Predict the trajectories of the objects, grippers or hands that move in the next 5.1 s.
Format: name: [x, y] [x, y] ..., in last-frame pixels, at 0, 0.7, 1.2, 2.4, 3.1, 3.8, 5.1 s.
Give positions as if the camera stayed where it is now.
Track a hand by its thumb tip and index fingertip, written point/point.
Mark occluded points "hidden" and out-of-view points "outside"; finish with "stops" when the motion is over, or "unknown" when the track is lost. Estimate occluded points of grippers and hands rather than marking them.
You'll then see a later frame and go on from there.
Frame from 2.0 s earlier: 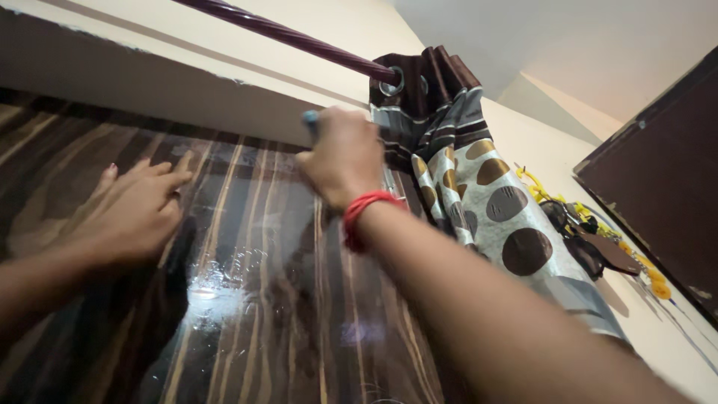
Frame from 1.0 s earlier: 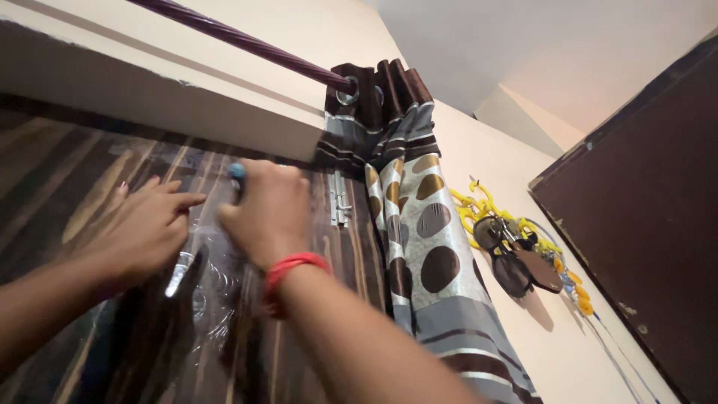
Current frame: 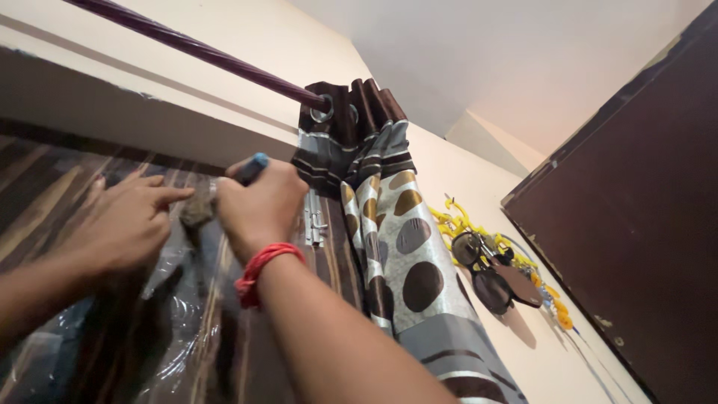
paintbrush with blue-tipped handle: [221, 193] [233, 186] [256, 181] [221, 176] [274, 202] [316, 180] [329, 224]
left hand: [152, 214]/[185, 189] [179, 230]/[196, 209] [161, 197]/[175, 182] [182, 196]/[195, 186] [220, 237]/[235, 223] [261, 228]/[266, 209] [259, 263]/[268, 242]
right hand: [230, 178]/[229, 176] [236, 180]/[239, 177] [244, 182]/[250, 178] [220, 192]/[218, 177] [280, 183]/[281, 186] [312, 178]/[312, 174] [339, 228]/[339, 227]

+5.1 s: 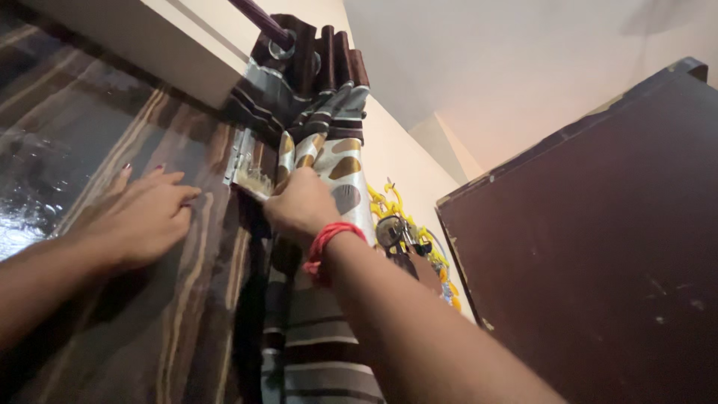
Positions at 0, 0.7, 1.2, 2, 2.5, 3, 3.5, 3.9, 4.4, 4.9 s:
paintbrush with blue-tipped handle: [265, 193] [235, 166] [245, 144] [178, 131] [41, 200] hidden hidden hidden hidden hidden
left hand: [175, 211]/[193, 190] [223, 185]/[203, 170] [223, 166]/[234, 147] [114, 186]/[132, 127] [68, 258]/[90, 236] outside unknown
right hand: [274, 201]/[275, 200] [263, 164]/[256, 175] [235, 144]/[250, 143] [212, 125]/[212, 149] [88, 164]/[92, 206] outside unknown

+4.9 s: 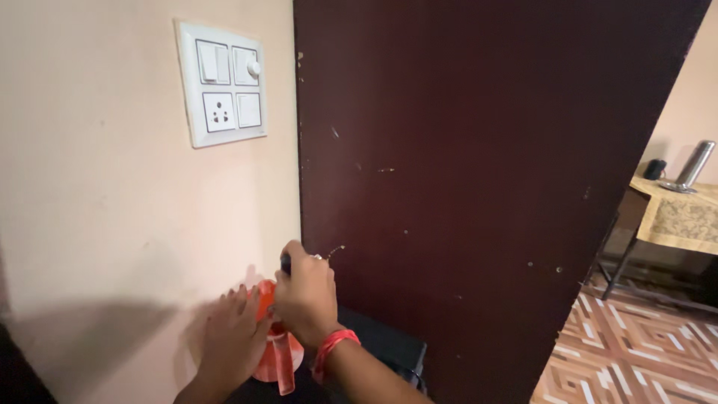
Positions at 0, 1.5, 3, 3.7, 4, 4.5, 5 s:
paintbrush with blue-tipped handle: [283, 301] [264, 320] stops
left hand: [268, 317]/[255, 289] outside outside outside outside unknown
right hand: [283, 271]/[286, 265] outside outside outside outside unknown

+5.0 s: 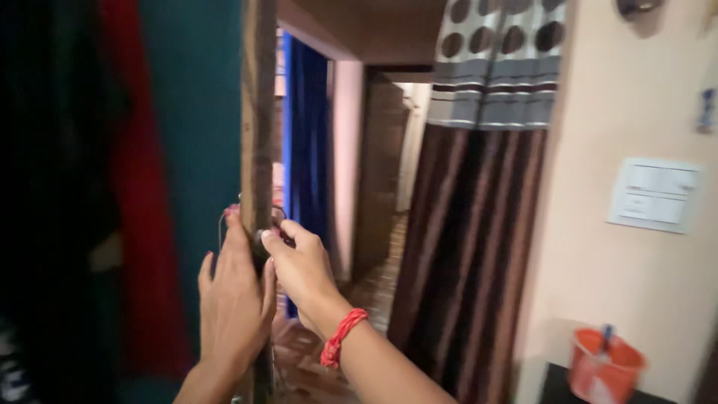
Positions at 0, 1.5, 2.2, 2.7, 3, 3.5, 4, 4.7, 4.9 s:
dark wood-grain door: [258, 191] [163, 159] [156, 142] [158, 113] [158, 113] [158, 113] hidden hidden hidden
left hand: [273, 261]/[227, 211] [107, 208]/[90, 178] [113, 193]/[93, 166] [141, 154]/[110, 132] [204, 141]/[176, 123] [334, 145]/[317, 125] [529, 170]/[529, 142] [652, 173]/[682, 140] [656, 174]/[689, 143]
right hand: [266, 232]/[272, 234] [124, 196]/[120, 190] [116, 173]/[113, 163] [150, 145]/[148, 137] [212, 133]/[212, 124] [347, 138]/[352, 129] [543, 168]/[553, 153] [701, 196]/outside [707, 198]/outside

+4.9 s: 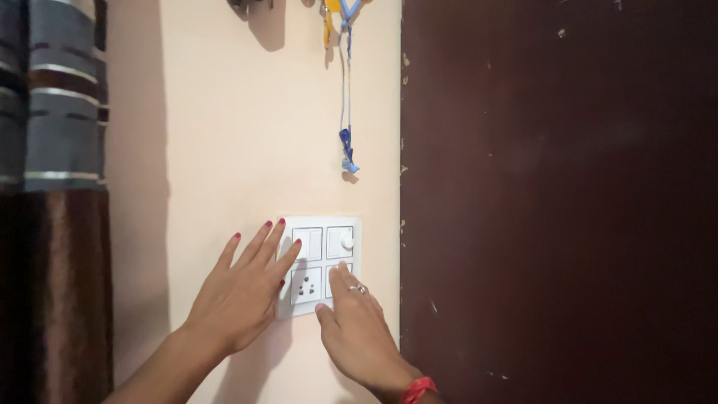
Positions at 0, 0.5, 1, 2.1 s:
left hand: [274, 282]/[297, 239] [287, 278]/[301, 236] [282, 279]/[296, 235] outside
right hand: [323, 307]/[336, 271] [316, 292]/[334, 253] [313, 292]/[330, 248] outside

